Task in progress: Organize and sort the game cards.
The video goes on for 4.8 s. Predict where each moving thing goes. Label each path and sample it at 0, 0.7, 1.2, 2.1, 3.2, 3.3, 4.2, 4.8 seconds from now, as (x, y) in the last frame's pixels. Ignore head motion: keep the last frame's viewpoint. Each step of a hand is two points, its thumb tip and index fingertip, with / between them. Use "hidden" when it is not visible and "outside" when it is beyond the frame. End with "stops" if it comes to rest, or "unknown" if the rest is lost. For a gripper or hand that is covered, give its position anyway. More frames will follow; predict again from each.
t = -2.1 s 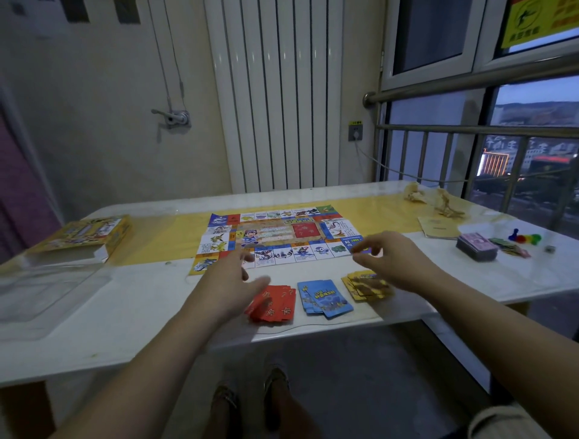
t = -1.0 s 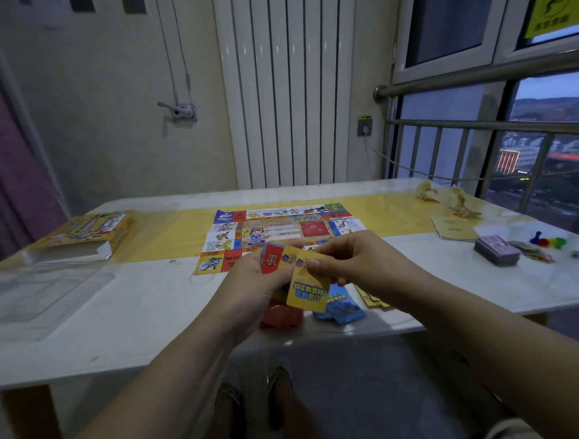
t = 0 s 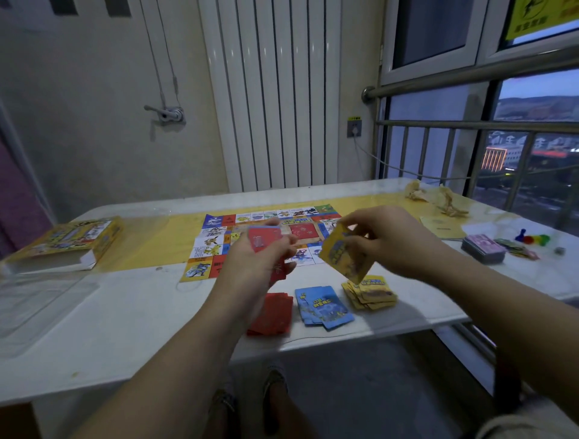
yellow game card: (346, 253) (358, 297) stops
red game card: (266, 243) (309, 279) (273, 300) (265, 311) hidden hidden hidden hidden
blue game card: hidden (283, 267) (209, 271) (267, 273) (324, 307) stops
red game card: hidden hidden hidden (228, 260) (282, 286) (278, 287) (269, 308) (269, 308)
yellow game card: hidden hidden hidden hidden hidden (257, 274) (220, 283) (328, 265)
blue game card: hidden hidden hidden hidden (252, 275) (242, 277) (184, 285) (258, 263)
left hand: (289, 237)/(285, 218) (311, 278)/(314, 247) (216, 262)/(226, 245) (260, 262)/(249, 234) (288, 286)/(285, 266) (282, 282)/(279, 266) (219, 277)/(223, 266) (264, 246)/(265, 250)
right hand: (344, 233)/(331, 215) (297, 259)/(305, 250) (263, 282)/(264, 276) (281, 271)/(275, 260) (273, 269)/(289, 273) (271, 268)/(280, 275) (255, 270)/(254, 259) (336, 253)/(319, 241)

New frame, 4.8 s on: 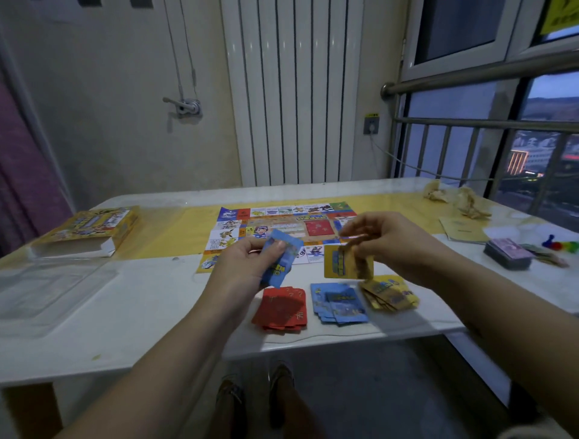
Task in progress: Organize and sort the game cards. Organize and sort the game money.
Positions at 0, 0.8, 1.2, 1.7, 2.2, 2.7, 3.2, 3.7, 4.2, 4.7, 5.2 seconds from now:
yellow game card: (348, 262) (396, 286) (387, 292) (395, 298) (400, 306) stops
blue game card: (280, 257) (348, 289) (347, 305) stops
stack of play money: (508, 253) (508, 253) (508, 253) (508, 253) (508, 253) (508, 253) (498, 253) (495, 249) (494, 246) (475, 247) (484, 220)
left hand: (283, 240)/(284, 244) (352, 266)/(354, 260) (353, 285)/(354, 274) (338, 274)/(345, 262) (395, 249)/(400, 245) (463, 263)/(461, 264) (463, 267)/(460, 262) (463, 267)/(461, 261) (464, 267)/(461, 261) (465, 266)/(461, 260) (459, 235)/(457, 232)
right hand: (356, 251)/(340, 238) (397, 271)/(383, 266) (381, 279)/(376, 265) (364, 293)/(360, 279) (438, 236)/(437, 231) (506, 232)/(530, 243) (491, 257)/(505, 259) (499, 255)/(505, 256) (492, 257)/(501, 260) (479, 253)/(476, 246) (472, 226)/(461, 213)

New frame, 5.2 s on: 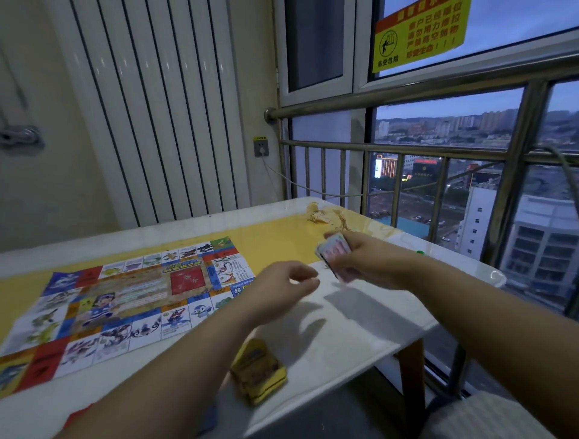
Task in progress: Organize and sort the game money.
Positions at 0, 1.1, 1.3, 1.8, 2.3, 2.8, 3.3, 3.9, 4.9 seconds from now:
stack of play money: (337, 255) (42, 427) (25, 426) outside (30, 435) (77, 400) (233, 338) (319, 293) (337, 297)
pink play banknote: hidden hidden hidden hidden hidden hidden (241, 344) (378, 311) (381, 315)
blue play banknote: hidden hidden hidden hidden hidden hidden hidden (322, 290) (355, 283)
left hand: (318, 275)/(319, 269) (86, 353)/(104, 355) (87, 375)/(96, 372) (89, 385)/(81, 390) (65, 391)/(94, 381) (129, 383)/(144, 359) (247, 325)/(258, 319) (333, 291)/(338, 286) (352, 291)/(357, 281)
right hand: (329, 263)/(320, 248) outside outside outside outside (55, 398)/(94, 293) (243, 318)/(248, 320) (360, 307)/(356, 290) (349, 274)/(351, 282)

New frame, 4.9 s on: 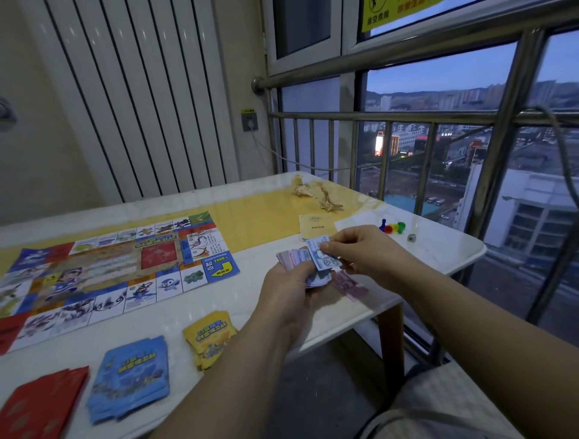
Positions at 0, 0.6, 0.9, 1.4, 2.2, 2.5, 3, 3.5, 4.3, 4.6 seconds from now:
blue play banknote: (323, 253) (351, 245) (367, 273) (368, 274) (370, 277) (370, 277) (370, 277) hidden hidden hidden
purple play banknote: hidden (308, 266) (310, 264) (318, 258) (390, 265) hidden hidden hidden hidden (402, 269)
blue play banknote: hidden hidden hidden hidden (313, 267) (320, 266) (371, 265) (371, 269) (372, 276) (372, 276)
blue play banknote: hidden hidden hidden hidden hidden hidden (310, 270) (316, 268) (344, 253) (377, 258)
left hand: (321, 262)/(326, 251) (316, 260)/(321, 251) (321, 255)/(320, 248) (324, 252)/(328, 246) (320, 258)/(317, 247) (329, 257)/(321, 244) (322, 264)/(327, 256) (335, 259)/(330, 250) (327, 253)/(325, 249) (320, 250)/(320, 254)
right hand: (319, 244)/(322, 252) (350, 233)/(349, 246) (359, 262)/(357, 260) (311, 247)/(317, 260) (379, 252)/(383, 244) (316, 248)/(327, 260) (362, 250)/(361, 251) (316, 254)/(323, 262) (340, 239)/(343, 244) (362, 254)/(360, 246)

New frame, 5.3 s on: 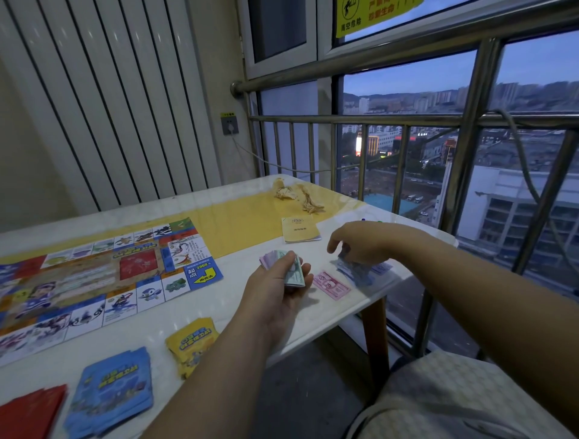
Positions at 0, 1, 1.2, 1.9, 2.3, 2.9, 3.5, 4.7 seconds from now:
stack of play money: (283, 268) (286, 269) (288, 268) (249, 280) (261, 285) (264, 284) (278, 287) (260, 285)
green play banknote: (291, 270) (295, 269) (300, 269) (304, 299) (307, 305) (307, 305) (307, 305) hidden
purple play banknote: hidden hidden hidden (253, 282) (280, 289) (376, 255) hidden (382, 264)
green play banknote: hidden hidden hidden hidden hidden (273, 283) (290, 284) (302, 306)
left hand: (298, 254)/(301, 257) (302, 264)/(297, 251) (308, 264)/(299, 249) (263, 280)/(270, 269) (282, 285)/(283, 272) (283, 280)/(285, 271) (298, 286)/(301, 276) (276, 285)/(281, 273)
right hand: (346, 254)/(325, 248) (343, 274)/(333, 252) (313, 243)/(317, 238) (293, 285)/(290, 278) (277, 275)/(287, 277) (367, 242)/(366, 242) (338, 272)/(345, 251) (278, 253)/(289, 258)

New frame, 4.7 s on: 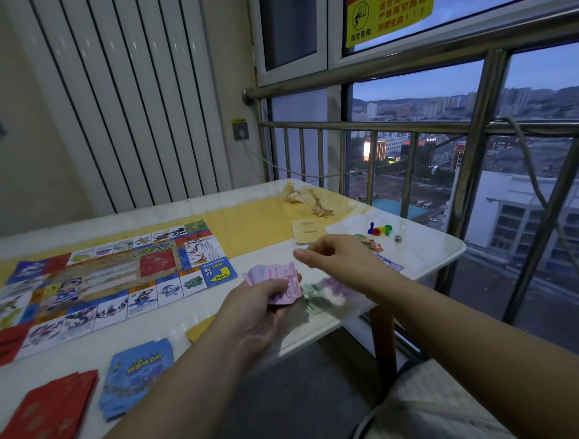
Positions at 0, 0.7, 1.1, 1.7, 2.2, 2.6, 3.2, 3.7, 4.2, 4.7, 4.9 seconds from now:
stack of play money: (274, 282) (279, 279) (276, 280) (274, 279) (274, 278) (276, 280) (281, 279) (270, 279) (280, 282) (284, 273) (280, 274)
bunch of pink play banknotes: (283, 282) (310, 273) (308, 276) (309, 273) (311, 271) (310, 273) (308, 263) (331, 277) (338, 293) stops
blue play banknote: hidden hidden hidden hidden hidden (283, 281) (286, 279) (272, 276) (294, 283) (311, 271) (313, 269)
left hand: (289, 283)/(293, 272) (304, 273)/(304, 268) (306, 273)/(302, 266) (294, 279)/(296, 272) (295, 273)/(296, 266) (302, 270)/(297, 265) (308, 264)/(305, 264) (269, 258)/(278, 262) (297, 275)/(296, 266) (301, 274)/(305, 259) (303, 270)/(302, 258)
right hand: (291, 252)/(301, 258) (306, 264)/(306, 271) (302, 267)/(297, 272) (306, 263)/(300, 268) (308, 259)/(303, 267) (302, 261)/(295, 266) (311, 248)/(296, 259) (328, 262)/(317, 246) (319, 256)/(321, 250) (305, 267)/(312, 271) (304, 263)/(310, 271)

